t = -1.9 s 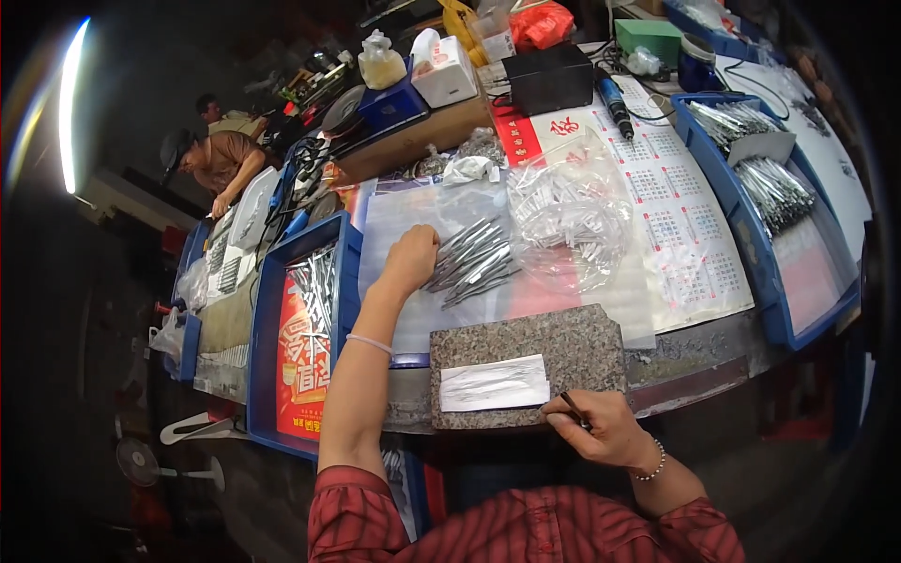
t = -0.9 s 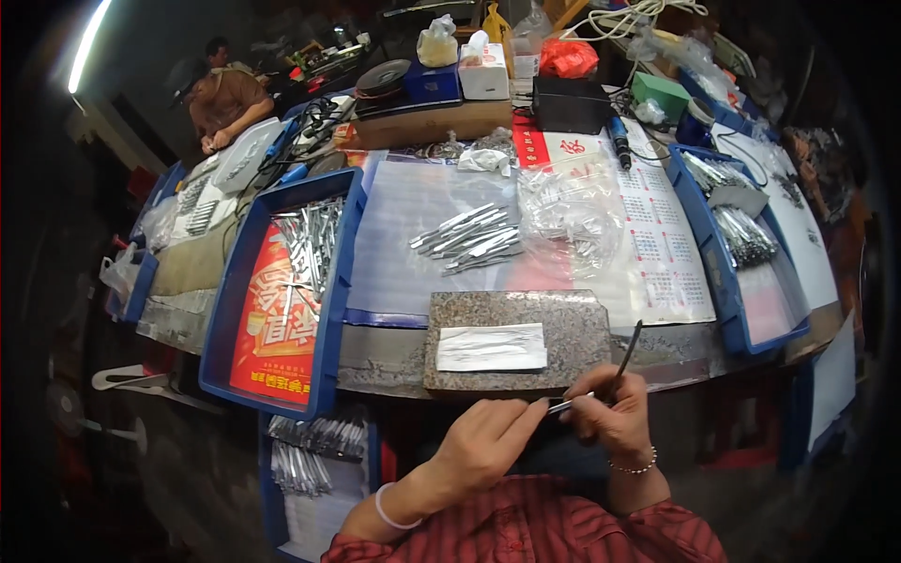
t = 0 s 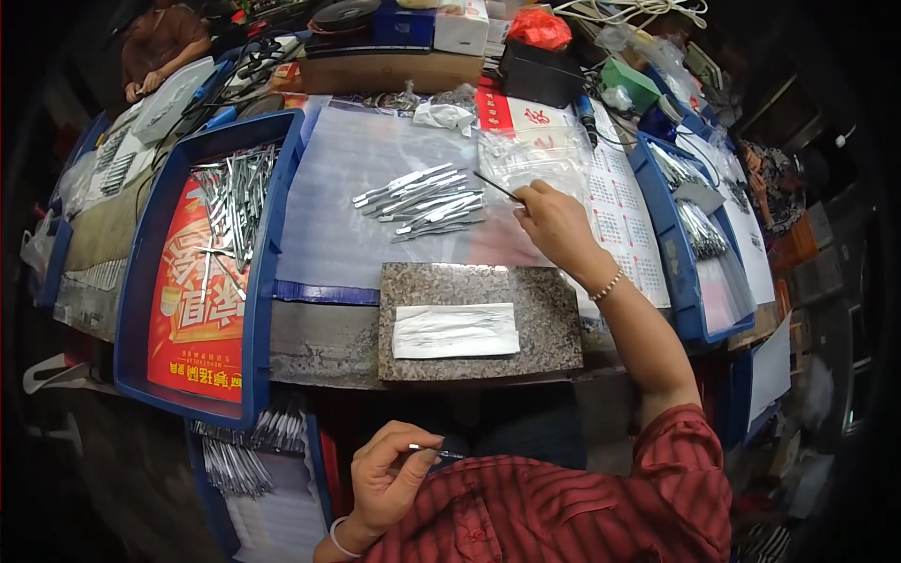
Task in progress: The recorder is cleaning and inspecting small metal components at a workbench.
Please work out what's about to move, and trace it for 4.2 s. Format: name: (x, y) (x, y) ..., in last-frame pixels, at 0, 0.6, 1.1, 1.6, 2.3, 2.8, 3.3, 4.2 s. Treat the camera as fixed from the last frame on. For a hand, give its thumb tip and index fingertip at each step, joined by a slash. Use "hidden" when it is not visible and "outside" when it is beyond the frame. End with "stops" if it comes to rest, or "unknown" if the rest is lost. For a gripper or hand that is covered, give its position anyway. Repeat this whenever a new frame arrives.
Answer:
dark-handled slim hand tool: (501, 190) (557, 175) (512, 380) (543, 450) (504, 487) (568, 409) (604, 349) (533, 352)
slim silver metal component: (436, 450) (439, 457) (478, 434) (467, 438) (452, 435) (496, 408) (473, 346) (440, 350)
left hand: (432, 450)/(435, 439) (441, 458)/(443, 446) (472, 437)/(479, 425) (444, 427)/(458, 420) (432, 423)/(449, 415) (463, 409)/(464, 398) (439, 359)/(440, 349) (414, 358)/(414, 345)
right hand: (521, 212)/(522, 204) (542, 212)/(547, 201) (490, 450)/(468, 393) (496, 449)/(485, 432) (478, 457)/(465, 439) (530, 412)/(522, 395) (588, 333)/(541, 328) (476, 349)/(470, 335)

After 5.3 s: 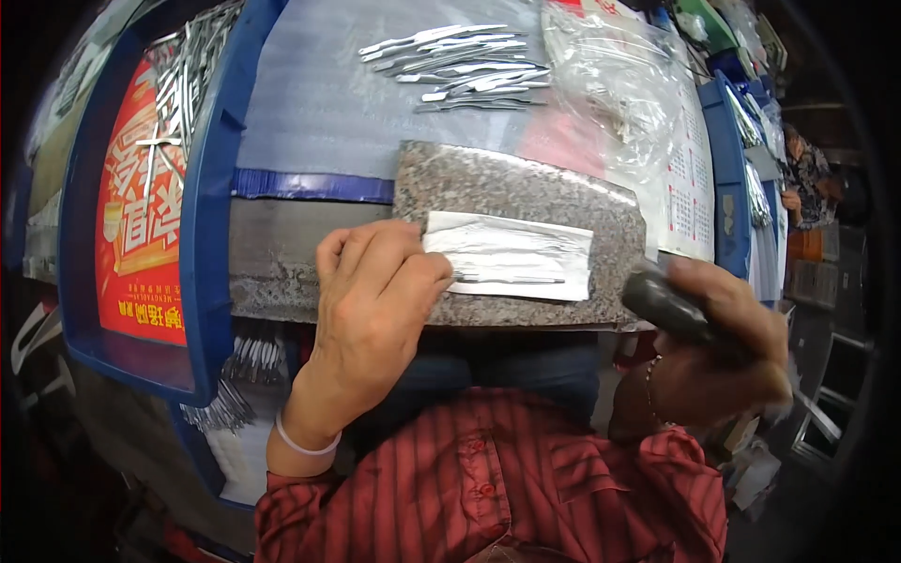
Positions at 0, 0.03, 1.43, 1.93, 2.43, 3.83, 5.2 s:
dark-handled slim hand tool: (708, 332) (705, 335) (573, 355) (550, 354) (489, 373) (398, 486) (481, 378)
slim silver metal component: (500, 280) (501, 279) (477, 418) (452, 408) (278, 415) hidden hidden
left hand: (435, 282)/(440, 272) (432, 283)/(438, 273) (415, 430)/(416, 434) (404, 420)/(403, 421) (264, 443)/(262, 442) (262, 410)/(253, 400) (397, 51)/(387, 39)
right hand: (763, 363)/(699, 295) (692, 344)/(643, 287) (536, 387)/(517, 391) (498, 395)/(492, 387) (456, 406)/(451, 401) (400, 526)/(384, 517) (493, 404)/(478, 393)

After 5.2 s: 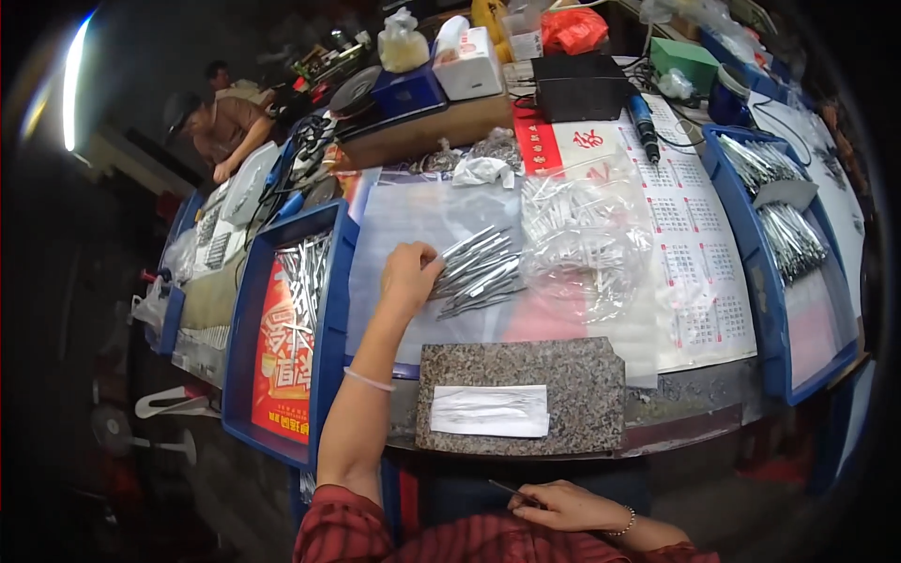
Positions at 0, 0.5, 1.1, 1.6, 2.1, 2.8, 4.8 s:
dark-handled slim hand tool: (515, 493) outside (378, 546) (540, 490) (571, 246) (566, 228) (510, 546)
slim silver metal component: hidden (412, 275) (440, 402) (468, 509) (463, 517) (462, 523) (458, 494)
left hand: (436, 260)/(429, 251) (402, 291)/(400, 293) (418, 510)/(415, 502) (453, 509)/(450, 497) (447, 513)/(450, 505) (449, 517)/(456, 508) (433, 477)/(452, 468)
right hand: (519, 513)/(515, 505) outside (396, 553)/(400, 532) (513, 521)/(513, 510) (593, 272)/(593, 256) (592, 262)/(595, 248) (495, 510)/(471, 498)

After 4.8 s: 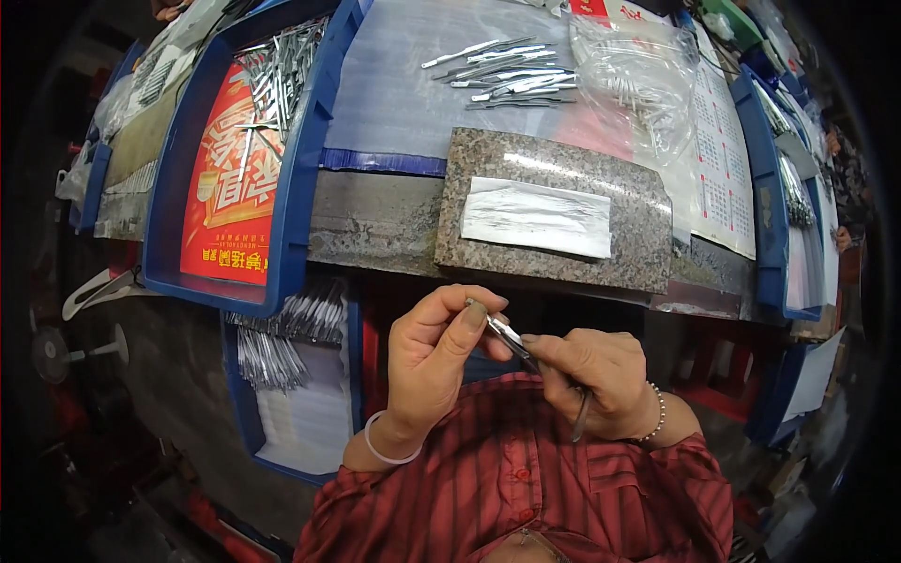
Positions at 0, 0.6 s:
dark-handled slim hand tool: (583, 410) (601, 410)
left hand: (473, 310)/(495, 298) (496, 307)/(507, 296)

